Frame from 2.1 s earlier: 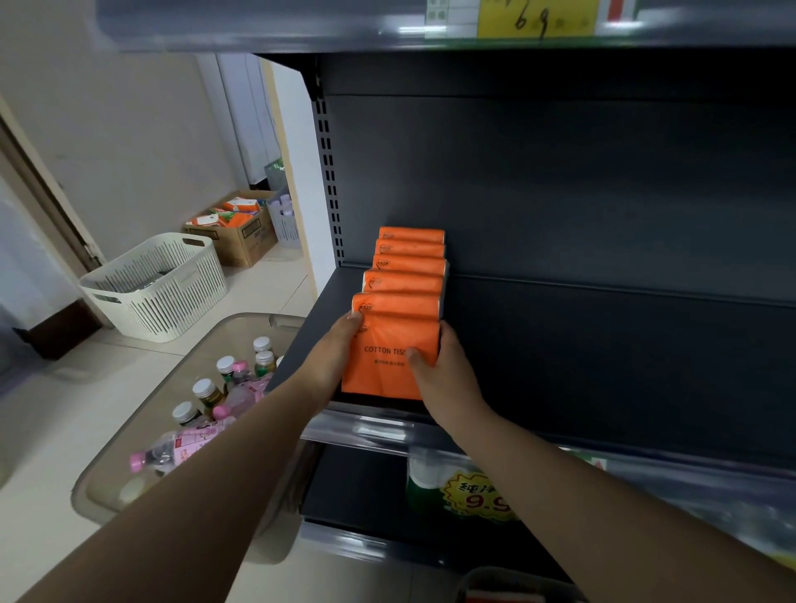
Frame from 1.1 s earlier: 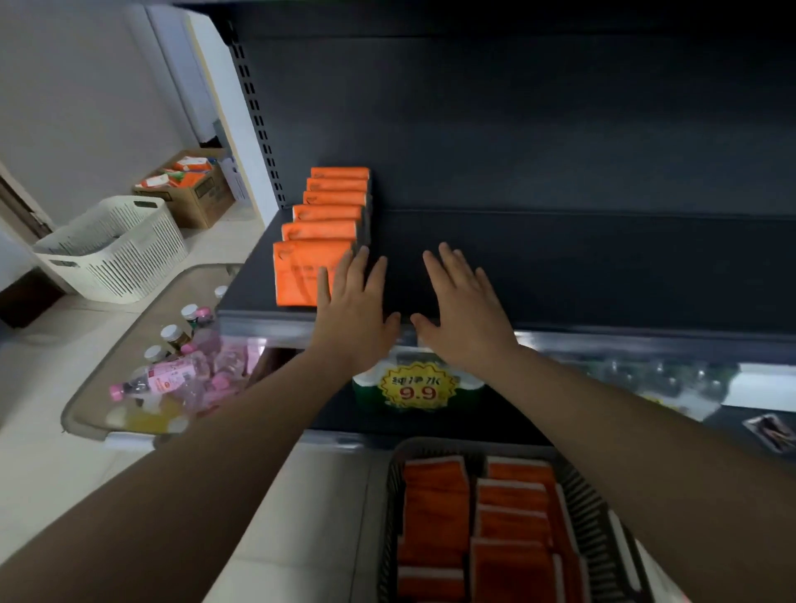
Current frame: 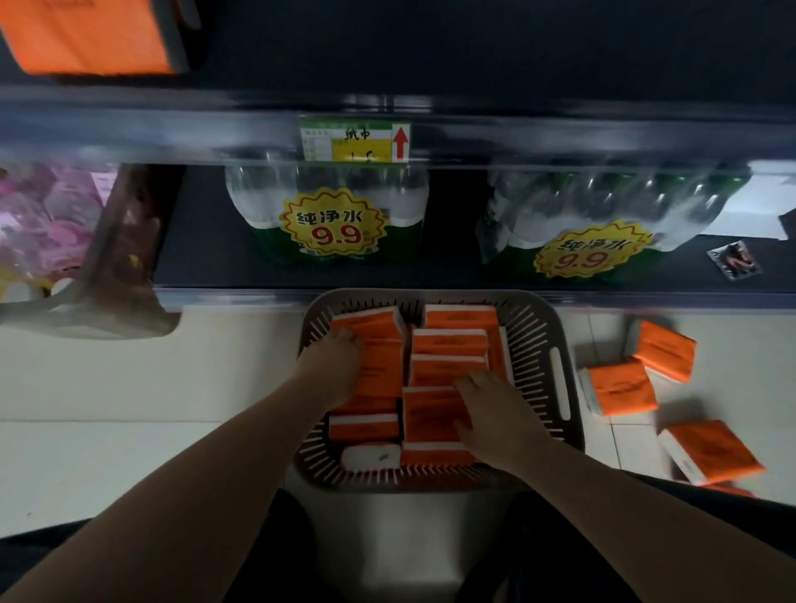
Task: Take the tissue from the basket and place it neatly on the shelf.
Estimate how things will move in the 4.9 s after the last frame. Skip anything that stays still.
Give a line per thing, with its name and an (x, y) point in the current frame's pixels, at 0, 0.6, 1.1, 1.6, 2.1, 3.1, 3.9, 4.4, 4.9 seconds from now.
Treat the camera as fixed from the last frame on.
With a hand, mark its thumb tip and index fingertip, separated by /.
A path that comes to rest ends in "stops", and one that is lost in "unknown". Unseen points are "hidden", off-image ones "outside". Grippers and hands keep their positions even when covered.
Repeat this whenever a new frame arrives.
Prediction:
orange tissue pack: (376, 368) (378, 377) (369, 367) (351, 326) (330, 238) outside outside outside outside
orange tissue pack: (435, 414) (437, 416) (435, 416) (411, 362) (419, 279) outside outside outside outside
left hand: (359, 375)/(362, 340) (360, 360)/(357, 340) (356, 359)/(354, 348) (346, 324)/(345, 304) (332, 200)/(329, 178) outside outside outside outside
right hand: (449, 416)/(447, 381) (459, 422)/(451, 386) (464, 407)/(453, 387) (446, 348)/(436, 325) (460, 232)/(447, 203) outside outside outside outside

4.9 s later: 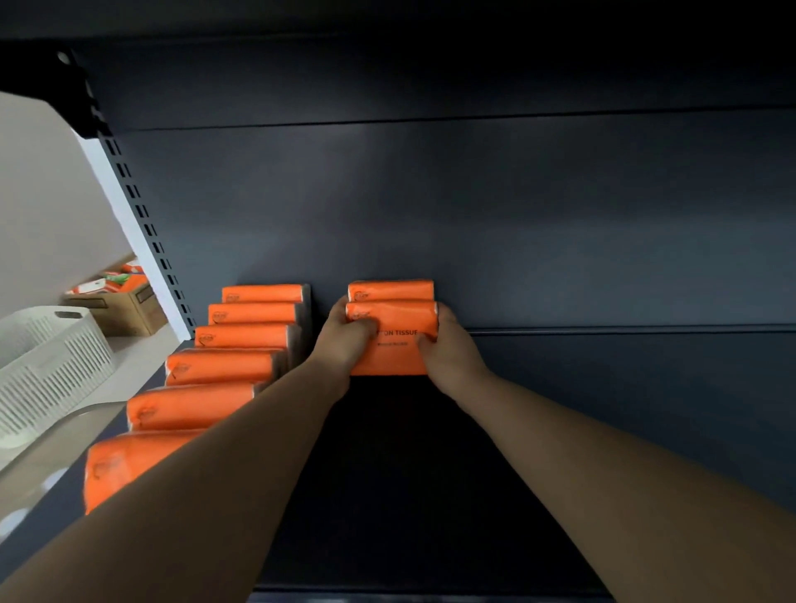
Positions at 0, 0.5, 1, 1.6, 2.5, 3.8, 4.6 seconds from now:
left hand: (373, 328)/(373, 299) (370, 325)/(373, 296) (373, 335)/(368, 309) (386, 338)/(360, 275) (457, 599)/(430, 456) outside outside
right hand: (423, 331)/(423, 304) (423, 329)/(425, 308) (421, 334)/(427, 314) (435, 329)/(455, 274) outside/(514, 457) outside outside

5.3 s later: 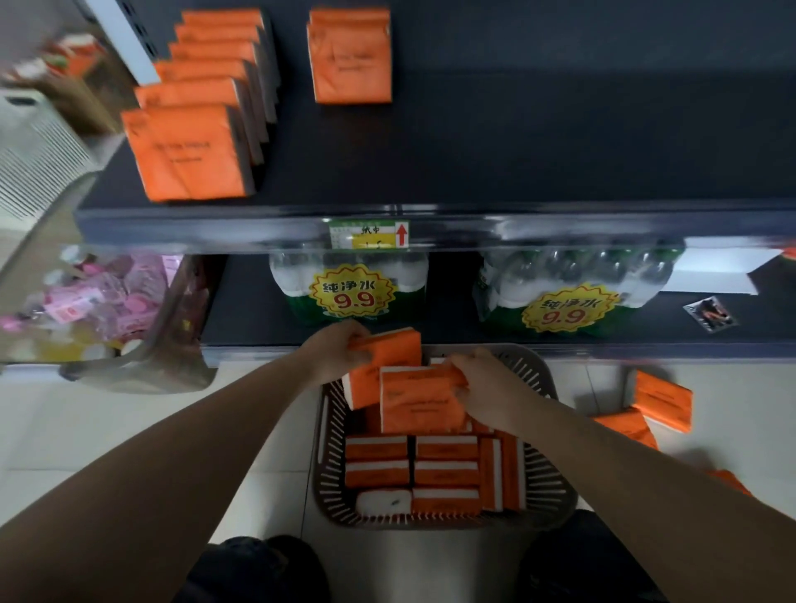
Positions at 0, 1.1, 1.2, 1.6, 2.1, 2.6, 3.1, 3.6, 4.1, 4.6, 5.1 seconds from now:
orange tissue pack: (379, 361) (341, 174) (333, 142) (324, 36) (335, 36) (345, 38) (344, 42) stops
orange tissue pack: (422, 399) (385, 228) (376, 204) (359, 113) (351, 98) (353, 94) (351, 98) (348, 106) stops
left hand: (371, 356)/(371, 340) (352, 198)/(310, 150) (342, 174)/(302, 125) (331, 71)/(321, 60) (325, 64)/(324, 58) (329, 56)/(325, 43) (330, 69)/(326, 44) (325, 72)/(319, 59) (326, 73)/(290, 40) (352, 84)/(326, 11) (378, 173)/(362, 109)
right hand: (450, 385)/(440, 369) (416, 178)/(428, 152) (410, 151)/(432, 127) (384, 83)/(388, 73) (370, 70)/(377, 63) (371, 70)/(372, 53) (370, 79)/(366, 46) (367, 89)/(365, 58) (372, 84)/(411, 46) (400, 88)/(417, 18) (431, 179)/(447, 106)

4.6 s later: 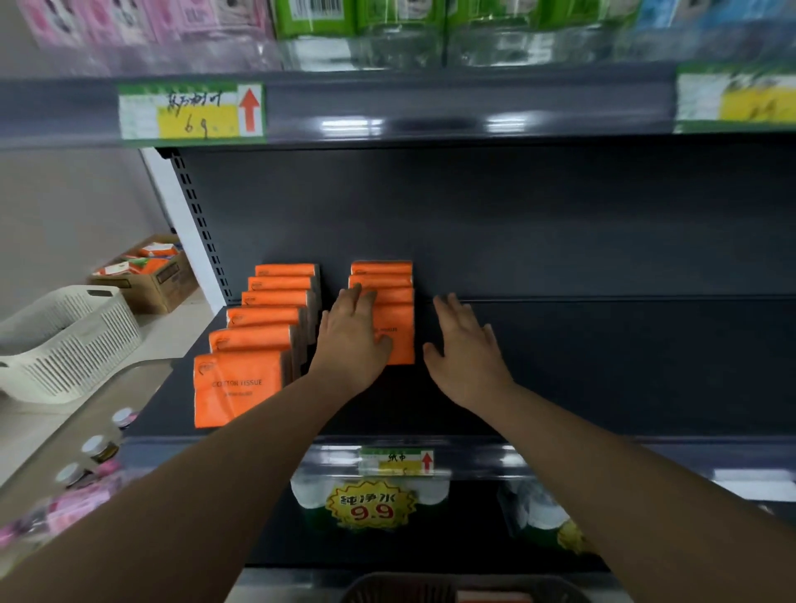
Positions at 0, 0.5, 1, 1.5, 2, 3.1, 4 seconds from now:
orange tissue pack: outside outside outside outside outside outside (432, 583)
orange tissue pack: outside outside outside outside outside outside (450, 504)
left hand: (386, 335)/(369, 284) (409, 416)/(395, 360) (417, 571)/(412, 499) outside outside outside (399, 533)/(395, 516)
right hand: (426, 341)/(438, 291) (456, 421)/(466, 359) (499, 576)/(496, 500) outside outside outside/(506, 593) (479, 507)/(476, 494)

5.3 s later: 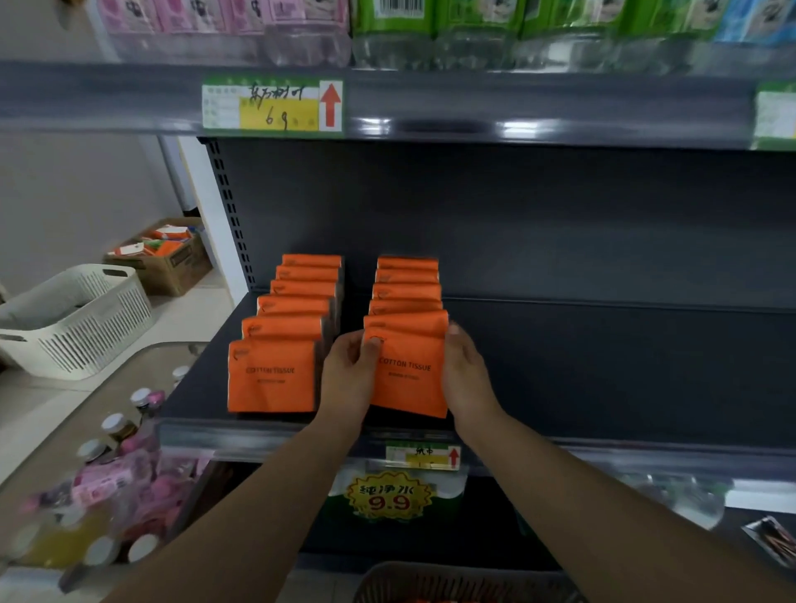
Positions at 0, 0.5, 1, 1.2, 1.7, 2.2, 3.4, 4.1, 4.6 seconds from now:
left hand: (372, 330)/(372, 329) (378, 337)/(372, 321) (370, 343)/(376, 329) (370, 345)/(374, 331) (373, 350)/(359, 326) (397, 385)/(391, 325) outside/(451, 562) outside outside
right hand: (453, 320)/(430, 325) (436, 327)/(440, 313) (423, 342)/(422, 336) (421, 344)/(420, 335) (416, 351)/(421, 339) (435, 378)/(462, 329) outside/(491, 561) outside outside

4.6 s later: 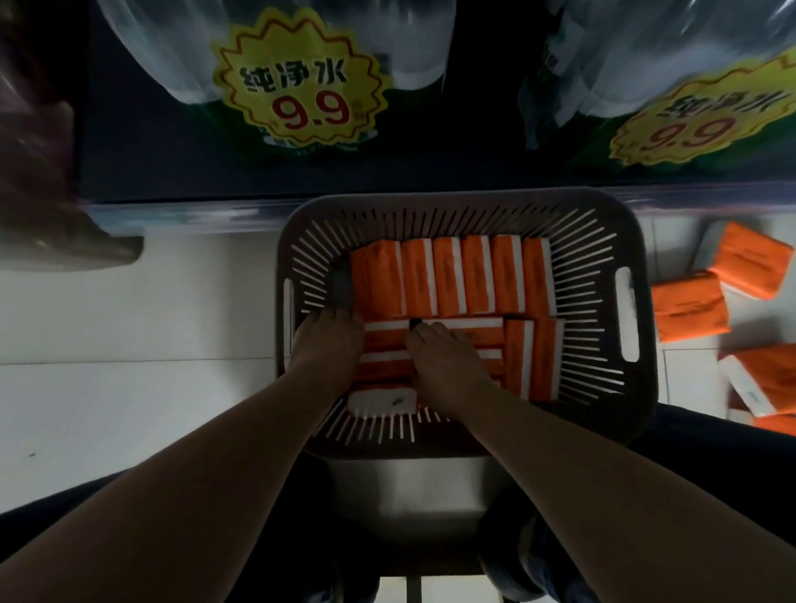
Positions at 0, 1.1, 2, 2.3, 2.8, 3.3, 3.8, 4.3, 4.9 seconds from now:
orange tissue pack: (382, 336) (383, 324) (444, 192) outside hidden hidden hidden hidden hidden
orange tissue pack: (383, 366) (381, 364) (488, 314) (655, 239) hidden hidden hidden hidden hidden
left hand: (364, 350)/(356, 313) (353, 310)/(353, 293) (400, 208)/(398, 183) outside unknown
right hand: (407, 367)/(400, 333) (412, 362)/(403, 330) (550, 248)/(534, 226) (784, 79)/(775, 54) unknown

